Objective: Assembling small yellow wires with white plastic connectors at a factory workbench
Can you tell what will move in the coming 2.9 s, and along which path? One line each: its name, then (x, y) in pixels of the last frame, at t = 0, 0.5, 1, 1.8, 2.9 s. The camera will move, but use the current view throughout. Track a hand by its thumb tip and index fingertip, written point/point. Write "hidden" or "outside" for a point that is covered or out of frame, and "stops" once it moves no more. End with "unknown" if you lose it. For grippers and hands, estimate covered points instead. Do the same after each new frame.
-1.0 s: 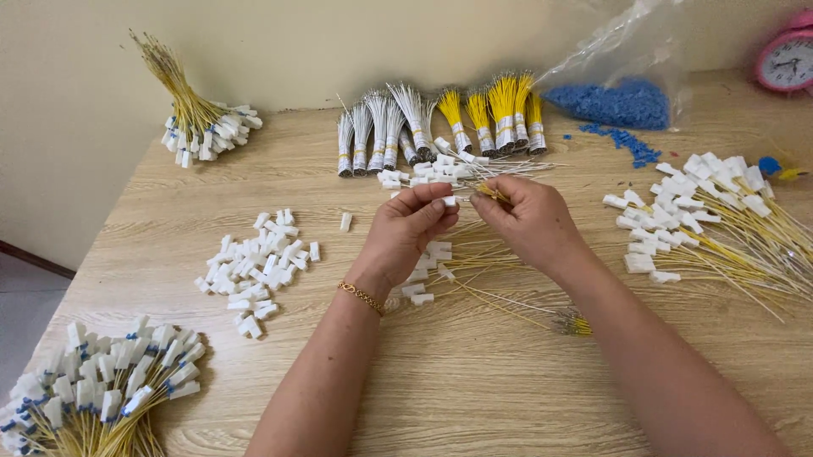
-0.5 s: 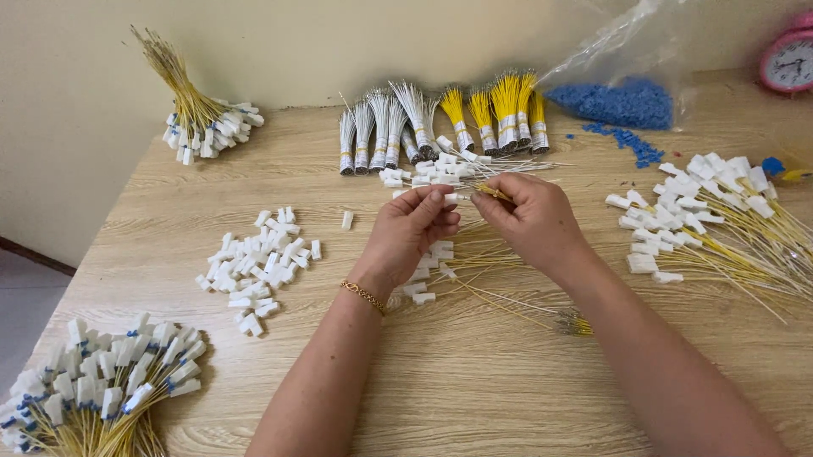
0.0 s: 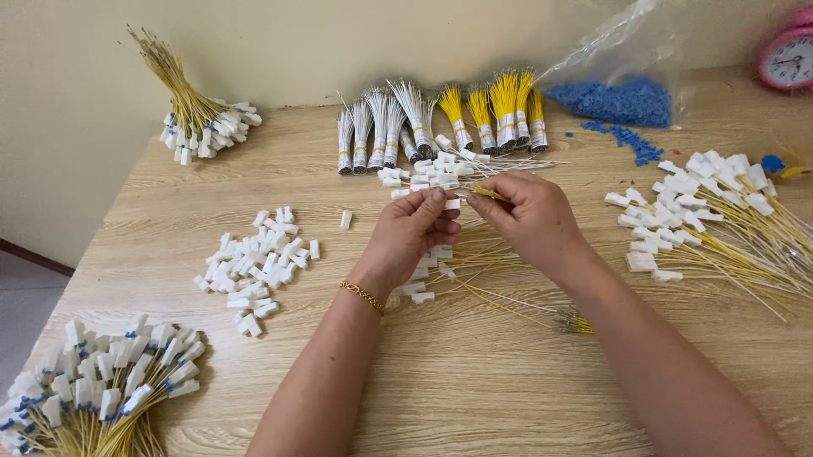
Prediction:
bunch of yellow wires: (488, 192) (485, 199) (494, 176) (493, 177) (494, 188)
white plastic connector with wire: (452, 203) (451, 204) (446, 206) (428, 226) hidden
white plastic connector with wire: (399, 193) (399, 193) (401, 190) (403, 187) (451, 196)
left hand: (440, 190)/(452, 198) (439, 191)/(450, 198) (441, 197)/(445, 202) (408, 198)/(403, 190) (450, 199)/(455, 190)
right hand: (472, 196)/(472, 194) (474, 204)/(473, 203) (480, 183)/(476, 204) (490, 188)/(489, 201) (475, 198)/(477, 201)

